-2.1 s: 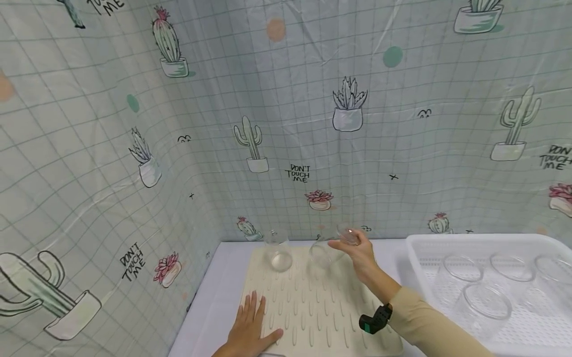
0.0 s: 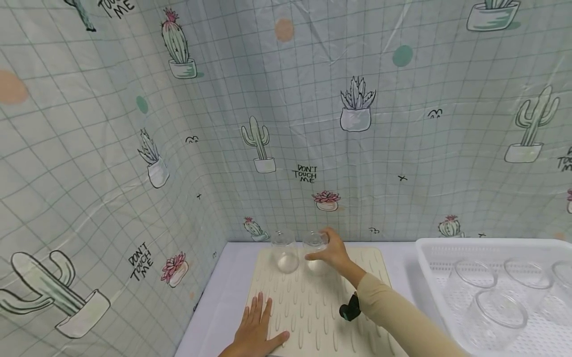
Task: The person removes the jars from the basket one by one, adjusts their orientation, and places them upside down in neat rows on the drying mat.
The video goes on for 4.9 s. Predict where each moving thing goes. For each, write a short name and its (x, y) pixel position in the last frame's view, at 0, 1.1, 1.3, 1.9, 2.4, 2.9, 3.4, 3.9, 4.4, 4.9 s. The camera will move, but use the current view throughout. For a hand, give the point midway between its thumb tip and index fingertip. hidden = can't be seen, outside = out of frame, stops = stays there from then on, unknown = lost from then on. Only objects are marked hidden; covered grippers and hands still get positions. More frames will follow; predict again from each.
right hand: (314, 243) (335, 219) (341, 218) (381, 228) (432, 240) (470, 257) (493, 272) (497, 284) (496, 290) (493, 300)

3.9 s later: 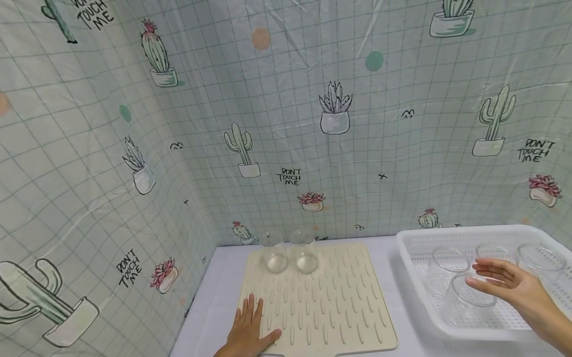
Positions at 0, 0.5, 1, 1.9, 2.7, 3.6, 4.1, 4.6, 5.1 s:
clear plastic jar: (467, 302) (467, 302) (467, 302) (468, 297) (490, 277) (469, 255) (443, 256) (418, 250) (398, 252)
right hand: (470, 270) (469, 276) (467, 285) (463, 288) (485, 268) (464, 244) (434, 250) (408, 252) (389, 250)

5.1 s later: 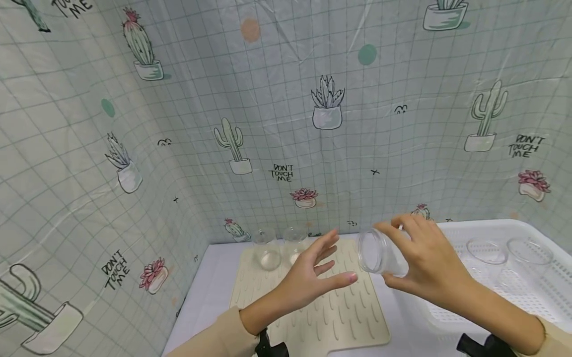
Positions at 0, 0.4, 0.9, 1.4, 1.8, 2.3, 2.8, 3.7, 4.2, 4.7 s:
clear plastic jar: (390, 253) (374, 256) (366, 257) (359, 255) (356, 256) (355, 256) (353, 257) (354, 256) (351, 253) (348, 249)
left hand: (347, 246) (356, 247) (352, 252) (339, 248) (336, 248) (335, 247) (334, 249) (314, 254) (286, 265) (267, 282)
right hand: (381, 248) (364, 253) (352, 260) (365, 243) (376, 239) (370, 245) (366, 246) (366, 245) (365, 239) (358, 235)

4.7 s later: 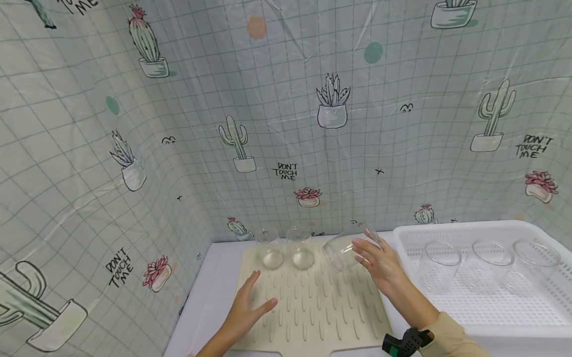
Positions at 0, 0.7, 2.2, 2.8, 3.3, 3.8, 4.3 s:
clear plastic jar: (353, 249) (348, 245) (342, 245) stops
left hand: (271, 281) (261, 300) (262, 316) unknown
right hand: (362, 235) (355, 231) (340, 233) (336, 235) (341, 222) (363, 206) (419, 204)

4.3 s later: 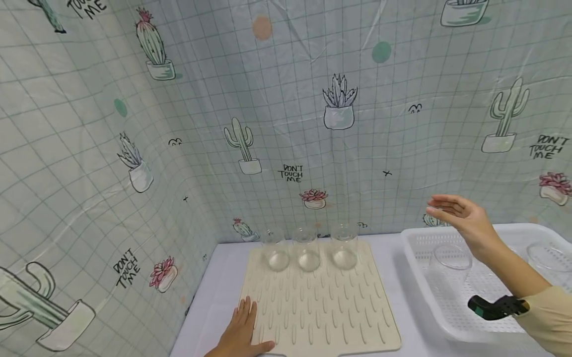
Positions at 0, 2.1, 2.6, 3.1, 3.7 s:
right hand: (428, 206) (541, 282) (540, 284) (541, 296) (541, 301)

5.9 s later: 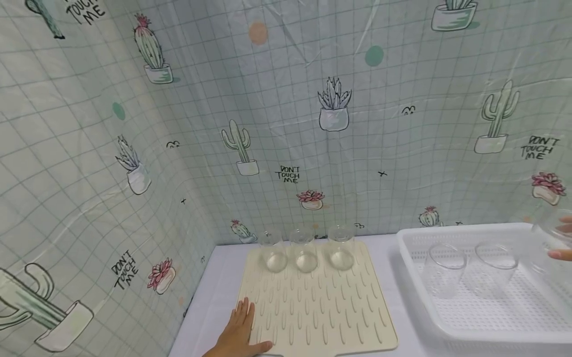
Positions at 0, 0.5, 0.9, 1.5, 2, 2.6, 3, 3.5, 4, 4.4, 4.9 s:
clear plastic jar: hidden (538, 237) (497, 235) (437, 242) (404, 252) (373, 268) (355, 273) (352, 276) (352, 277) (350, 278) (342, 271)
left hand: (265, 319) (264, 311) (271, 297) (285, 282) (297, 271) (312, 268) (325, 264) (334, 267) (337, 272) (336, 272) (324, 265)

